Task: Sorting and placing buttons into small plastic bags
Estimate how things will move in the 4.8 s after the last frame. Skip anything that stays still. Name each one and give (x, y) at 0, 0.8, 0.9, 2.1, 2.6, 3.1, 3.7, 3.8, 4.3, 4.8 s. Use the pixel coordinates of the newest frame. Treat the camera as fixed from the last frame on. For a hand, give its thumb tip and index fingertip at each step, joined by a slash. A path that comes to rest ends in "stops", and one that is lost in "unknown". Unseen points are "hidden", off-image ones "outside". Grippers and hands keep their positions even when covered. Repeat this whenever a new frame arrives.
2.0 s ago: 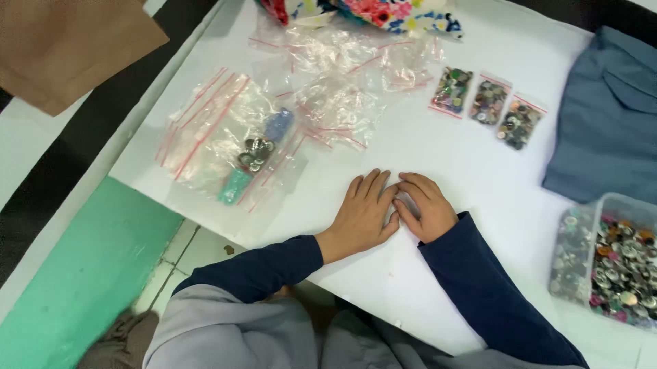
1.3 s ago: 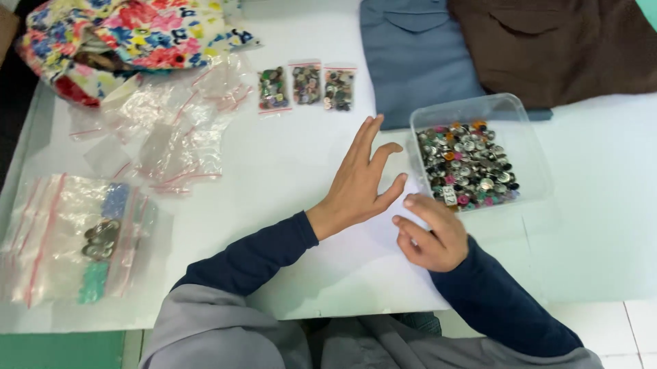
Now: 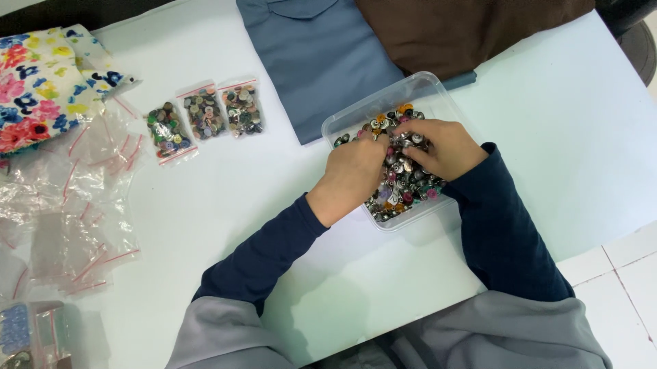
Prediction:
pale green and silver button: hidden hidden hidden hidden hidden hidden (380, 136) (381, 135) (343, 145) (254, 216)
pale green and silver button: hidden hidden hidden hidden hidden hidden hidden hidden (412, 120) (292, 264)
left hand: (372, 167)/(377, 149) (387, 144)/(382, 134) (384, 143)/(383, 133) (376, 165)/(372, 164) (391, 148)/(392, 137) (378, 133)/(390, 127) (381, 144)/(387, 129) (382, 142)/(386, 127) (357, 144)/(350, 126) (267, 211)/(259, 202)
right hand: (405, 152)/(396, 127) (415, 128)/(401, 114) (416, 128)/(402, 114) (401, 158)/(399, 154) (403, 143)/(404, 140) (391, 171)/(385, 166) (393, 173)/(392, 164) (393, 169)/(394, 163) (406, 130)/(407, 114) (285, 272)/(278, 268)

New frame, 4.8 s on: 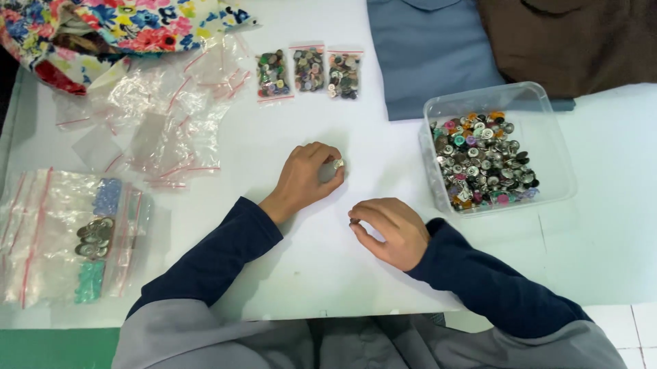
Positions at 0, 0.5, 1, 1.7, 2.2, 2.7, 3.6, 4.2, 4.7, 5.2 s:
pale green and silver button: (354, 220) (369, 165) (370, 165) (369, 163) stops
pale green and silver button: hidden hidden hidden hidden hidden hidden hidden hidden (462, 151) (473, 141)
left hand: (341, 168)/(338, 157) (341, 172)/(339, 165) (341, 171)/(339, 165) (340, 172)/(338, 164) (375, 160)/(375, 141) (435, 149)/(440, 150) (442, 148)/(440, 139) (440, 142)/(443, 140) (439, 140)/(440, 136) (457, 131)/(461, 121)
right hand: (352, 222)/(350, 215) (369, 170)/(368, 162) (370, 169)/(369, 165) (368, 168)/(366, 165) (371, 196)/(367, 191) (472, 165)/(473, 149) (452, 171)/(450, 158) (441, 177)/(445, 163) (466, 155)/(464, 146) (481, 145)/(476, 132)

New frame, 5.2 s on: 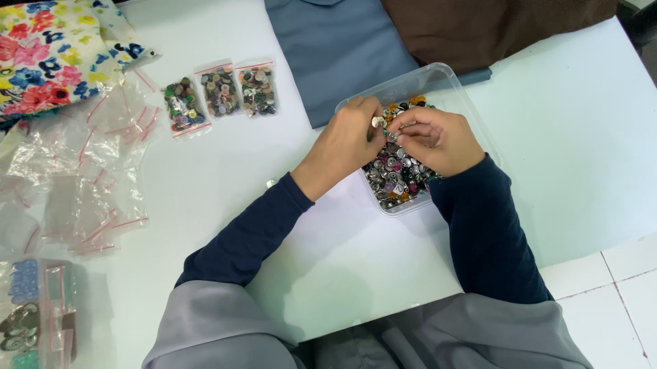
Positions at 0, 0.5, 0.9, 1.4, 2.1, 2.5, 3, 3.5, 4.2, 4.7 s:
pale green and silver button: (378, 122) (279, 140) (219, 200) (231, 204) (220, 208) (220, 206) (219, 204) stops
pale green and silver button: (391, 136) (382, 131) (257, 204) (239, 218) (245, 195) stops
left hand: (376, 129)/(377, 118) (281, 150)/(278, 128) (218, 210)/(214, 197) (233, 213)/(227, 201) (219, 216)/(216, 207) (220, 214)/(216, 208) (220, 212)/(211, 201) (219, 213)/(209, 199) (383, 165)/(375, 134) (377, 157)/(382, 138)
right hand: (400, 139)/(392, 127) (383, 145)/(384, 121) (259, 198)/(251, 196) (239, 225)/(235, 215) (243, 193)/(242, 193) (241, 191)/(239, 188) (245, 196)/(236, 186) (248, 201)/(234, 184) (413, 164)/(405, 118) (399, 168)/(396, 124)

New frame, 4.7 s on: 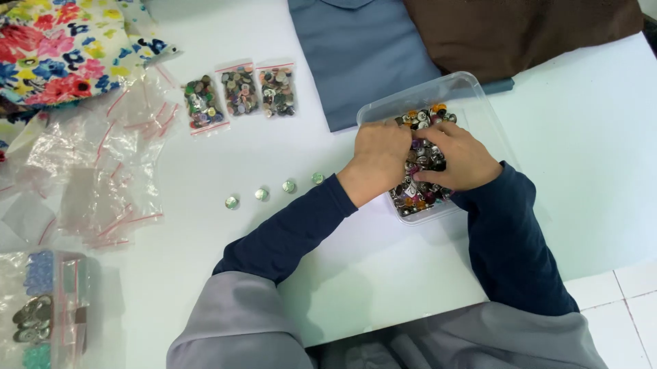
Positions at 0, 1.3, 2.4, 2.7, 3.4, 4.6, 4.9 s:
pale green and silver button: hidden hidden hidden hidden (423, 150) (317, 207) (321, 203)
left hand: (393, 165)/(399, 146) (394, 162)/(397, 155) (418, 146)/(416, 135) (416, 144)/(410, 134) (418, 144)/(414, 131) (296, 213)/(294, 210) (296, 211)/(293, 211)
right hand: (414, 178)/(413, 133) (425, 154)/(422, 144) (436, 136)/(433, 131) (434, 144)/(431, 141) (427, 154)/(427, 147) (318, 207)/(320, 205) (320, 211)/(320, 207)

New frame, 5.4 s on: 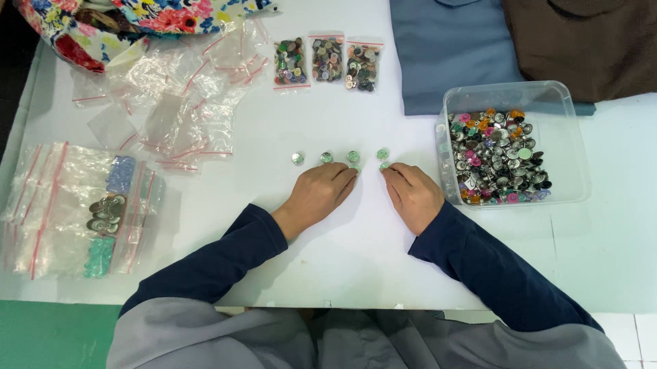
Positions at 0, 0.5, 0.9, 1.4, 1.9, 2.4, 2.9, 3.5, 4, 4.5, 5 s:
pale green and silver button: hidden hidden hidden hidden hidden hidden hidden hidden (482, 110) (318, 160) (312, 167)
pale green and silver button: hidden hidden hidden hidden hidden (491, 171) (491, 171) (489, 155) (510, 124) (358, 176) (328, 177)
left hand: (353, 177)/(354, 173) (362, 173)/(362, 163) (473, 161)/(486, 137) (452, 149)/(457, 147) (459, 139)/(465, 139) (466, 131)/(475, 136) (449, 156)/(453, 146) (464, 144)/(469, 139) (483, 120)/(491, 106) (321, 169)/(323, 157) (306, 183)/(307, 176)
right hand: (386, 175)/(383, 170) (385, 179)/(383, 171) (508, 130)/(501, 119) (477, 165)/(482, 132) (493, 154)/(488, 140) (502, 145)/(492, 135) (511, 143)/(497, 132) (490, 155)/(490, 147) (513, 123)/(514, 110) (359, 180)/(359, 170) (328, 178)/(330, 177)

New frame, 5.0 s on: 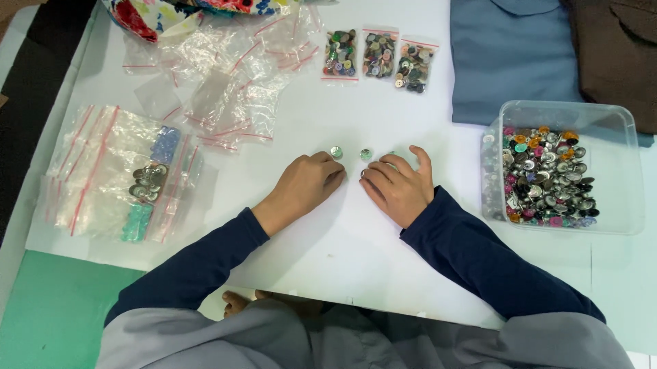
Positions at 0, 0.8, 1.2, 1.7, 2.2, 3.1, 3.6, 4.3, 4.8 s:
pale green and silver button: (349, 162) (338, 171) (338, 170) stops
left hand: (339, 177)/(340, 170) (331, 177)/(332, 167) (326, 174)/(327, 171) (400, 158)/(407, 138) (500, 201)/(512, 185) (520, 166)/(508, 165) (522, 166)/(518, 162) (565, 151)/(546, 164) (565, 153)/(574, 157)
right hand: (364, 175)/(366, 174) (368, 172)/(368, 169) (369, 172)/(368, 171) (444, 172)/(444, 163) (525, 209)/(536, 168) (522, 197)/(535, 182) (525, 193)/(529, 188) (560, 169)/(569, 159) (567, 157)/(579, 143)

